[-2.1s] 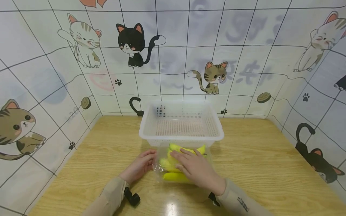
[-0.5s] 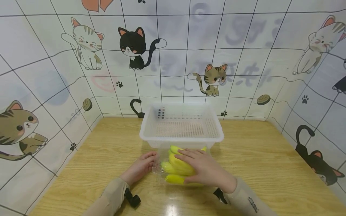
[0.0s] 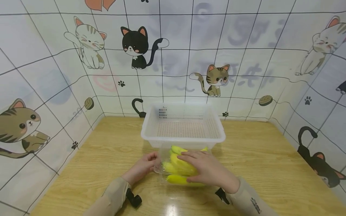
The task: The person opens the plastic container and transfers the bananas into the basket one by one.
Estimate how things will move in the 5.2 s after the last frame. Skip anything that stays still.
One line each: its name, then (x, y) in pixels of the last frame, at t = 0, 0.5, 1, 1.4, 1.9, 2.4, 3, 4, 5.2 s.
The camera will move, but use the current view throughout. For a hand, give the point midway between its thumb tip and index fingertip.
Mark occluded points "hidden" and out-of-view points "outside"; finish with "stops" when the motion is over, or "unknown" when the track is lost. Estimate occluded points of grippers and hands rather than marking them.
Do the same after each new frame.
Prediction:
clear plastic clamshell container: (186, 166) (186, 166) (187, 166) (186, 167) (187, 168) (188, 171) (188, 172) (183, 175) (183, 181)
left hand: (163, 161) (163, 163) (165, 159) (164, 159) (165, 160) (165, 161) (166, 162) (164, 161) (164, 155)
right hand: (184, 169) (186, 168) (190, 166) (191, 165) (193, 162) (198, 149) (205, 142) (211, 140) (228, 161)

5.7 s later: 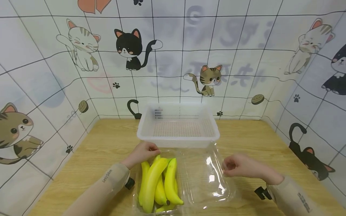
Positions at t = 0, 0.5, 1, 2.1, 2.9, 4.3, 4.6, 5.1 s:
left hand: (162, 153) (156, 153) (144, 156) (147, 152) (148, 149) (145, 158) stops
right hand: (228, 174) (228, 179) (226, 183) (223, 180) (222, 176) (191, 163) (179, 163) (162, 168)

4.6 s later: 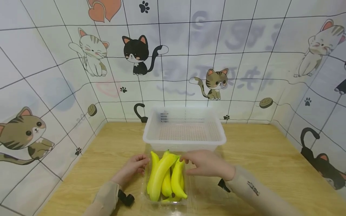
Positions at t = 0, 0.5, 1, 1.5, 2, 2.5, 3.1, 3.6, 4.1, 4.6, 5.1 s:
yellow banana: (159, 175) (159, 175) (159, 175) (156, 175) (155, 176) (156, 176) (157, 176) (156, 173) (155, 171) (154, 168) (155, 166)
right hand: (184, 166) (167, 172) (162, 176) (161, 176) (160, 172) (160, 173) (161, 172) (160, 169) (160, 166) (161, 159) (163, 157)

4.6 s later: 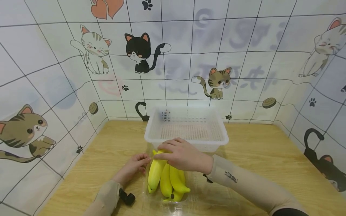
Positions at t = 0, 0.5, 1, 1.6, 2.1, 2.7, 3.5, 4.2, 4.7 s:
yellow banana: (157, 169) (158, 166) (158, 162) (159, 158) (160, 155) (164, 149) (166, 139) (167, 134) (167, 132)
right hand: (163, 158) (165, 157) (165, 153) (165, 151) (167, 148) (171, 142) (171, 135) (173, 130) (172, 128)

